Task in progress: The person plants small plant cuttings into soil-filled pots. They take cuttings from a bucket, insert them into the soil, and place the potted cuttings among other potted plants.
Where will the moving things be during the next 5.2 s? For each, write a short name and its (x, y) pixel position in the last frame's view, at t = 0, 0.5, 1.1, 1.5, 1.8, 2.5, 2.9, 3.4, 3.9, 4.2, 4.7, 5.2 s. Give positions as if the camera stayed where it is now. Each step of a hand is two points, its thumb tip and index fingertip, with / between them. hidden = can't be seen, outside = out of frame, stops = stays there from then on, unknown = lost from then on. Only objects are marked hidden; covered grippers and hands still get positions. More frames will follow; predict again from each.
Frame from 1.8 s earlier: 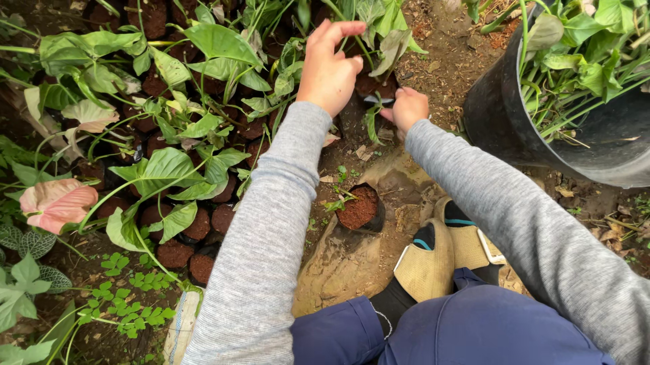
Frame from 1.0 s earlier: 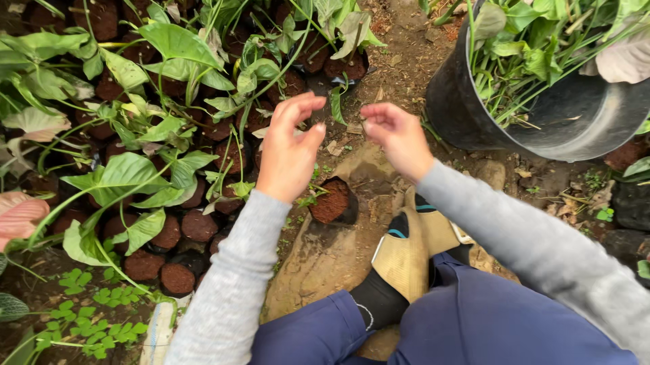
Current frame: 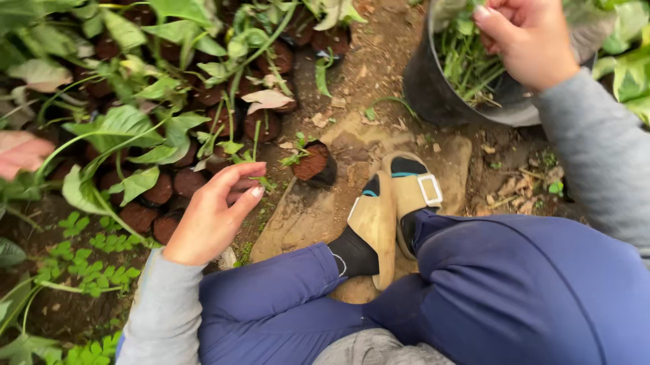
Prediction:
small black soil pot with tiny sprout: (315, 163) (315, 163) (315, 163) (315, 163) (315, 163) (315, 163) (315, 163) (315, 163) (315, 163) (315, 163) (319, 187) (323, 191)
long-stemmed green cutting: (477, 15) (231, 133) (101, 144) (80, 184) (125, 187) (75, 218) (115, 164) (127, 212) (170, 138) (215, 139) (290, 130) (290, 136)
left hand: (260, 192)/(263, 168) (251, 200)/(245, 170) (188, 199)/(178, 193) (151, 191)/(155, 185) (167, 187)/(172, 181) (165, 186)/(162, 188) (193, 184)/(188, 176) (188, 187)/(179, 176) (209, 188)/(201, 177) (243, 186)/(227, 166) (291, 197)/(274, 190) (300, 201)/(296, 198)
right hand: (471, 15)/(474, 23) (223, 81)/(237, 95) (180, 206)/(165, 174) (198, 198)/(194, 185) (179, 171)/(172, 166) (204, 201)/(200, 193) (205, 173)/(200, 169) (220, 182)/(217, 193) (235, 192)/(247, 186) (257, 193)/(241, 171) (297, 191)/(292, 182) (301, 200)/(296, 192)

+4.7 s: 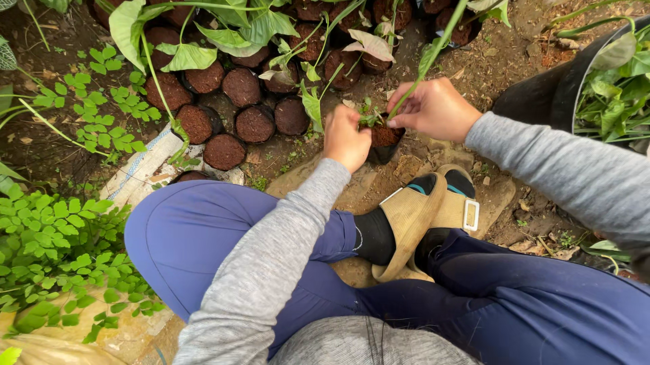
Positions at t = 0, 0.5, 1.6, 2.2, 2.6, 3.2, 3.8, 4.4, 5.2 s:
small black soil pot with tiny sprout: (383, 140) (380, 145) (379, 151) (380, 150) (380, 153) (378, 146) (386, 141) stops
long-stemmed green cutting: (432, 59) (416, 67) (440, 85) (460, 130) (455, 133) (460, 152) (454, 121) (456, 123) (454, 131)
left hand: (369, 131)/(356, 115) (369, 141)/(363, 136) (372, 150)/(367, 138) (371, 151)/(368, 138) (372, 153)/(369, 140) (370, 152)/(369, 140) (375, 149)/(362, 132) (378, 149)/(363, 134) (375, 153)/(365, 136)
right hand: (393, 125)/(392, 114) (383, 137)/(381, 127) (383, 149)/(383, 142) (390, 154)/(384, 144) (390, 152)/(384, 142) (389, 150)/(385, 143) (415, 145)/(406, 134) (406, 173)/(399, 147) (400, 178)/(383, 145)

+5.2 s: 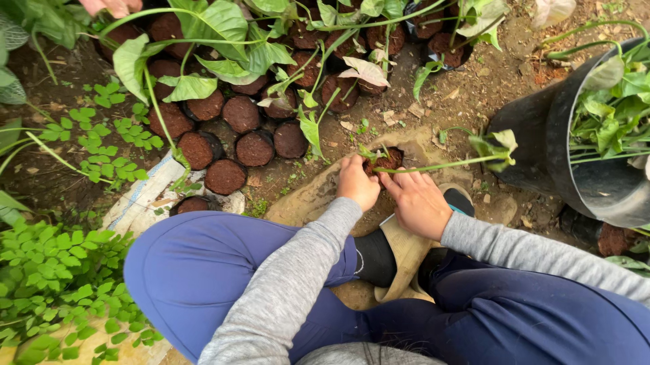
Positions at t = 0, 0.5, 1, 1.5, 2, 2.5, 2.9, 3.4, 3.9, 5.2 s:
small black soil pot with tiny sprout: (384, 163) (376, 163) (387, 148) (399, 108) (414, 97) (418, 67) (410, 63) stops
long-stemmed green cutting: (452, 164) (434, 156) (435, 116) (456, 66) (466, 52) (472, 35) (460, 35) stops
black soil pot with pale-leaved cutting: (338, 93) (338, 93) (338, 93) (338, 93) (338, 93) (338, 93) (338, 93) (338, 93) (338, 93) (328, 137)
left hand: (374, 179)/(364, 162) (370, 176)/(358, 157) (373, 169)/(367, 144) (393, 133)/(380, 111) (407, 124)/(393, 105) (418, 101)/(393, 89) (408, 120)/(387, 105) (364, 140)/(348, 132) (363, 119)/(356, 119) (221, 59)/(211, 34)
right hand: (400, 206)/(382, 173) (394, 207)/(375, 172) (412, 159)/(418, 135) (483, 117)/(466, 111) (467, 111)/(469, 109) (472, 106)/(475, 103) (448, 104)/(444, 90) (365, 106)/(371, 104) (377, 93)/(376, 103) (338, 104)/(343, 107)

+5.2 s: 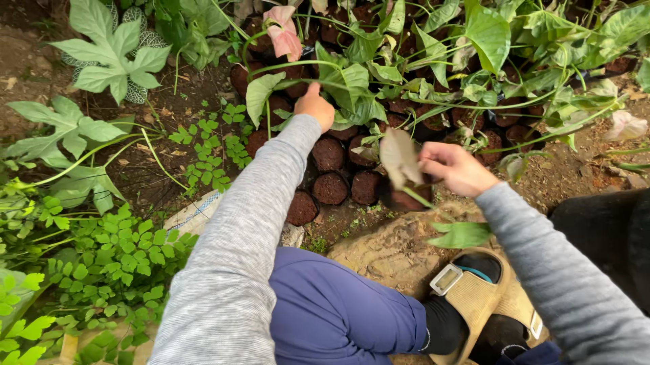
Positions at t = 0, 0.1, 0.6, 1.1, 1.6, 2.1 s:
black soil pot with pale-leaved cutting: (409, 193) (385, 186) (339, 173) (364, 183) (364, 163) (339, 107)
left hand: (322, 104)/(319, 83) (316, 94)/(314, 67) (305, 73)/(306, 59) (319, 112)/(324, 109) (296, 123)/(317, 98) (293, 93)/(316, 77)
right hand: (422, 165)/(425, 168) (396, 160)/(403, 163) (350, 154)/(357, 155) (380, 166)/(384, 169) (385, 149)/(391, 154) (361, 111)/(363, 116)

